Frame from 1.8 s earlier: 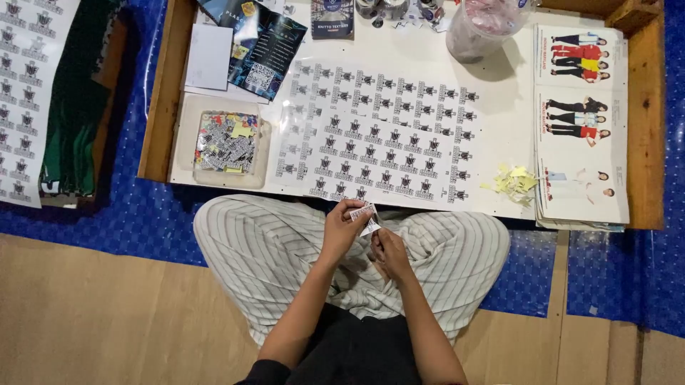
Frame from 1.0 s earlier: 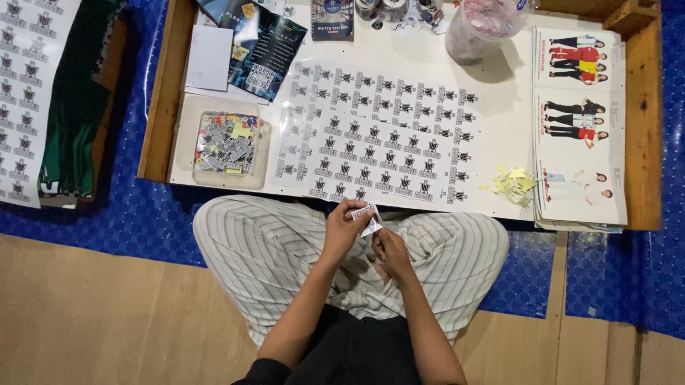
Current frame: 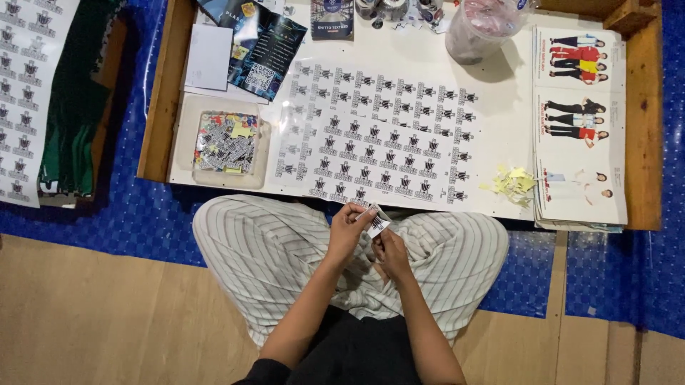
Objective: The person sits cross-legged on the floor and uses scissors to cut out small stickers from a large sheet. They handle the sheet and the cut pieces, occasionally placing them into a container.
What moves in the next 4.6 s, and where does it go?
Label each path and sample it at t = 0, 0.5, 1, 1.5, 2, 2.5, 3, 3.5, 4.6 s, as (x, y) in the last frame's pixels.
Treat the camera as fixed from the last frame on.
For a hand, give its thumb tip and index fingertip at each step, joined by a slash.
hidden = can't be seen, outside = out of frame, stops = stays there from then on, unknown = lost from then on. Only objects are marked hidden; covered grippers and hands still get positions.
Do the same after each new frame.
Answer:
left hand: (376, 212)/(367, 212) (377, 214)/(370, 212) (379, 215)/(373, 214) (382, 216)/(376, 217) (383, 215)/(377, 216) (382, 214)/(373, 209) (380, 215)/(378, 208) stops

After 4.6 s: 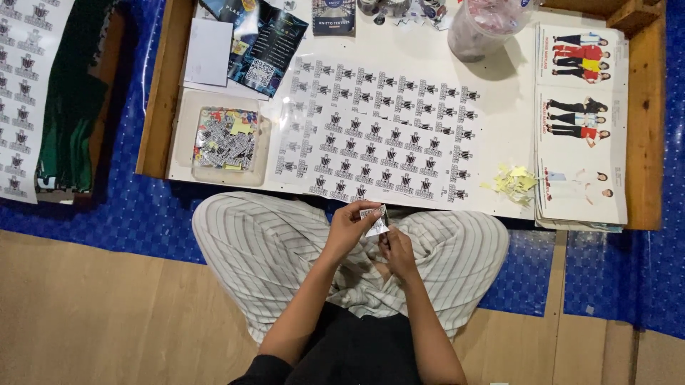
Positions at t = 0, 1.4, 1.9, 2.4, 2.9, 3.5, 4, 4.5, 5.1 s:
small black scissors: (386, 229) (388, 229) (387, 230) (388, 228) (388, 230) (387, 235) (399, 236) (402, 215) (533, 198)
small white logo sticker piece: (374, 220) (371, 221) (371, 221) (375, 221) (375, 221) (377, 221) (366, 215) (370, 223) (352, 216)
left hand: (381, 217)/(380, 205) (377, 219)/(381, 210) (377, 218)/(381, 209) (382, 217)/(381, 207) (382, 217)/(382, 206) (385, 218)/(384, 206) (373, 211)/(374, 197) (377, 222)/(375, 207) (358, 217)/(344, 211)
right hand: (393, 225)/(383, 242) (395, 228)/(390, 248) (393, 227)/(388, 248) (395, 226)/(387, 245) (396, 224)/(387, 242) (395, 223)/(384, 241) (403, 226)/(393, 243) (388, 217)/(390, 219) (523, 196)/(527, 191)

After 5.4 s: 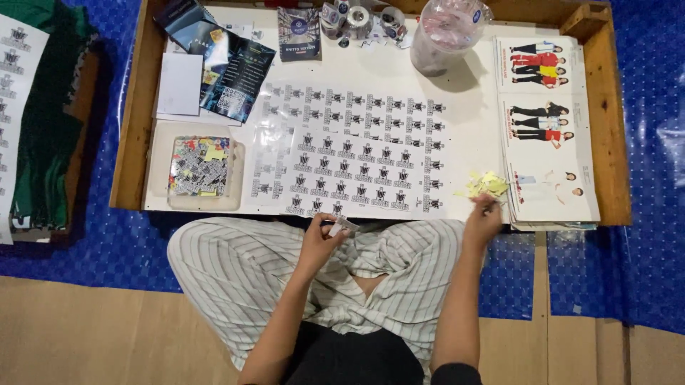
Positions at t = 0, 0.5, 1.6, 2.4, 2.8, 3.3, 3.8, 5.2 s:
small black scissors: (492, 205) (393, 231) (380, 232) (370, 245) stops
small white logo sticker piece: (339, 227) (366, 240) (360, 228) (353, 226) (357, 228) stops
left hand: (349, 232)/(337, 222) (367, 247)/(364, 234) (352, 225)/(358, 219) (363, 232)/(354, 218) (369, 233)/(357, 221) (369, 233)/(358, 227) stops
right hand: (482, 195)/(476, 198) (378, 236)/(380, 240) (386, 228)/(373, 239) (372, 241)/(366, 261) (382, 237)/(368, 261) (387, 237)/(371, 259) stops

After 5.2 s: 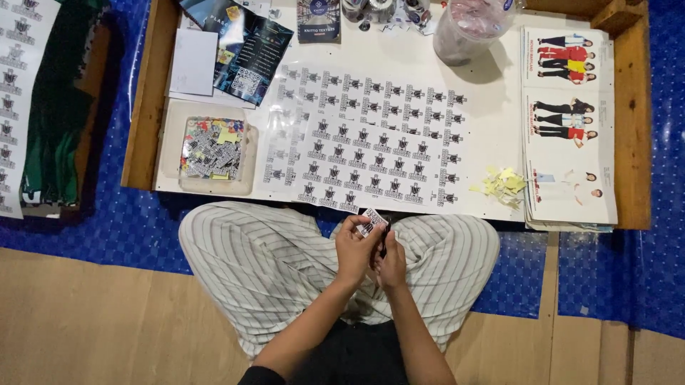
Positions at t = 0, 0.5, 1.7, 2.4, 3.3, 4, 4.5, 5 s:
left hand: (380, 228)/(367, 223) (380, 229)/(367, 221) (382, 227)/(377, 213) (382, 231)/(381, 208) (382, 226)/(382, 210) (381, 226)/(382, 214) stops

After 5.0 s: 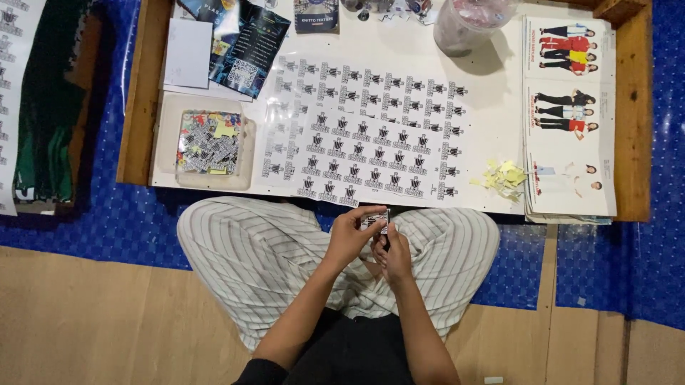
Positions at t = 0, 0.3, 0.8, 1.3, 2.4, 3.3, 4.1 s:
left hand: (383, 225)/(384, 210) (384, 227)/(384, 210) (379, 226)/(383, 213) (388, 225)/(388, 211) (383, 225)/(388, 213) (378, 204)/(378, 198) (382, 211)/(374, 201)
right hand: (397, 221)/(384, 245) (397, 222)/(385, 244) (396, 223)/(391, 249) (402, 221)/(393, 245) (402, 222)/(403, 246) (390, 223)/(385, 247) (395, 220)/(382, 243)

